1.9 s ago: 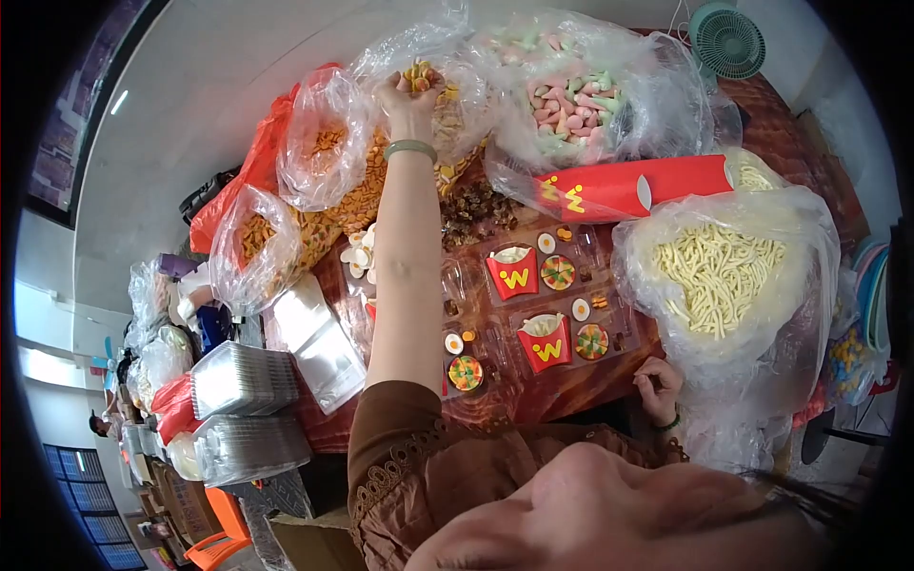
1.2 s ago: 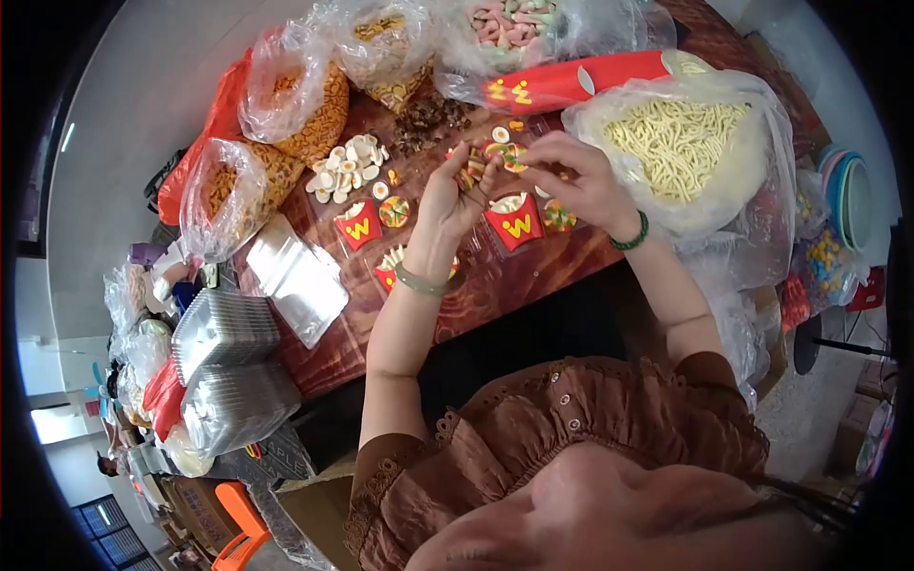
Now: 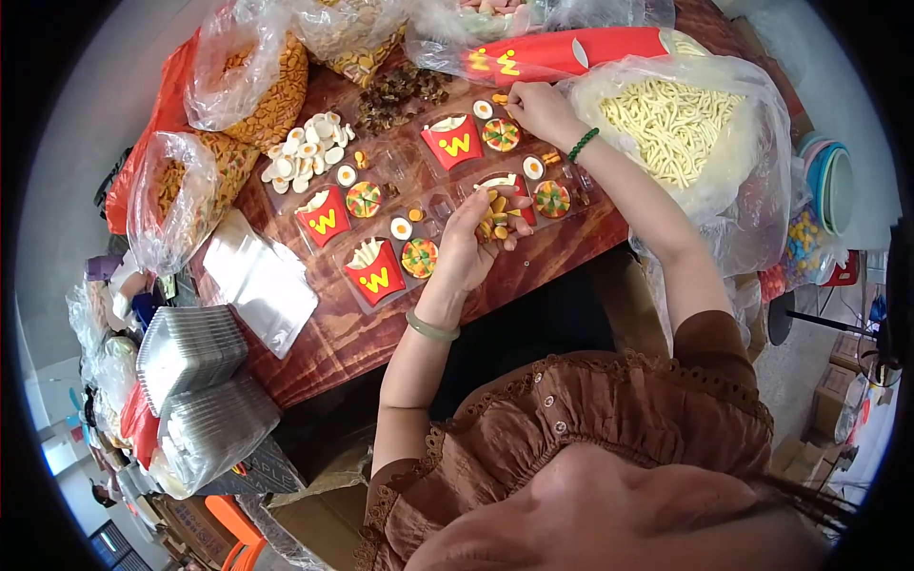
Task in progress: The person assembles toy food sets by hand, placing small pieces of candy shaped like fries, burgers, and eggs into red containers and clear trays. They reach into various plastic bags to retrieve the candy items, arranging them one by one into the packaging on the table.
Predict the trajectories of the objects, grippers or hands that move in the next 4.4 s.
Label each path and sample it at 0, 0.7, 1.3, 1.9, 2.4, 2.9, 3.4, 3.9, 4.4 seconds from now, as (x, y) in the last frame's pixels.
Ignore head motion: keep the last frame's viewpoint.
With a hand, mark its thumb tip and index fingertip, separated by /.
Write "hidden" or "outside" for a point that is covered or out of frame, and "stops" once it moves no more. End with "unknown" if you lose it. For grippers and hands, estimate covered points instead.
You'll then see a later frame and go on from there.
handful of yellow hot dog gummies: (496, 218) (537, 248) (549, 266) (516, 256) (468, 260) (417, 249) (397, 265) (392, 269) (412, 286)
small hot dog gummy: hidden (535, 212) (565, 191) hidden hidden hidden hidden hidden hidden
small hot dog gummy: hidden hidden hidden hidden hidden (401, 223) (366, 169) (362, 181) (362, 181)
left hand: (482, 191)/(512, 189) (533, 219)/(562, 224) (545, 233)/(567, 240) (504, 232)/(533, 220) (456, 239)/(475, 222) (401, 234)/(406, 220) (383, 252)/(393, 233) (372, 256)/(385, 236) (397, 267)/(403, 243)
right hand: (510, 105)/(518, 102) (547, 218)/(534, 212) (574, 196)/(575, 191) (554, 198)/(548, 189) (487, 237)/(476, 233) (409, 224)/(404, 215) (365, 173)/(370, 163) (367, 199)/(364, 190) (408, 243)/(398, 237)

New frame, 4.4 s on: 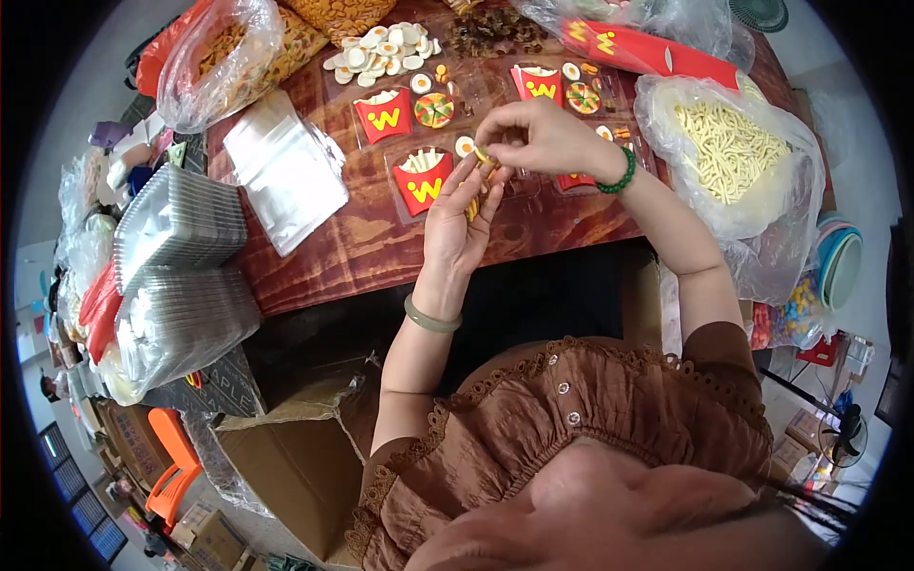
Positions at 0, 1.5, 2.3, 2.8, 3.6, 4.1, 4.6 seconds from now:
handful of yellow hot dog gummies: (476, 200) (446, 225) (421, 59) hidden hidden hidden hidden
left hand: (469, 173)/(477, 156) (447, 193)/(452, 176) (416, 31)/(438, 25) outside outside outside outside
right hand: (495, 150)/(484, 143) (461, 91)/(465, 88) (590, 171)/(587, 161) (650, 198)/(651, 190) outside outside outside

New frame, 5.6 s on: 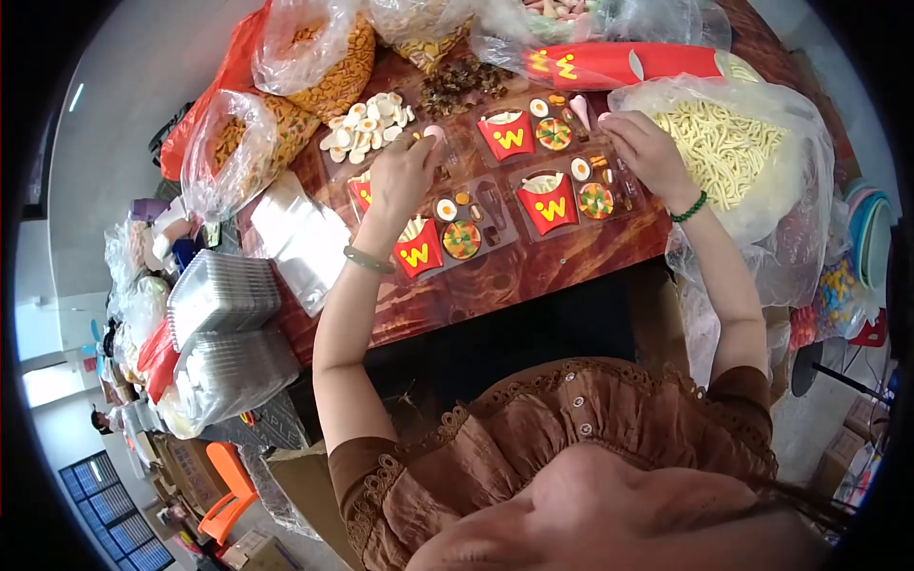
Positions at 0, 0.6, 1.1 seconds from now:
pink ice cream cone candy: (606, 121) (622, 162) (621, 178)
left hand: (435, 146)/(431, 140) (452, 174)/(447, 162) (519, 242)/(515, 218)
right hand: (613, 138)/(607, 125) (629, 185)/(622, 171) (609, 225)/(605, 211)

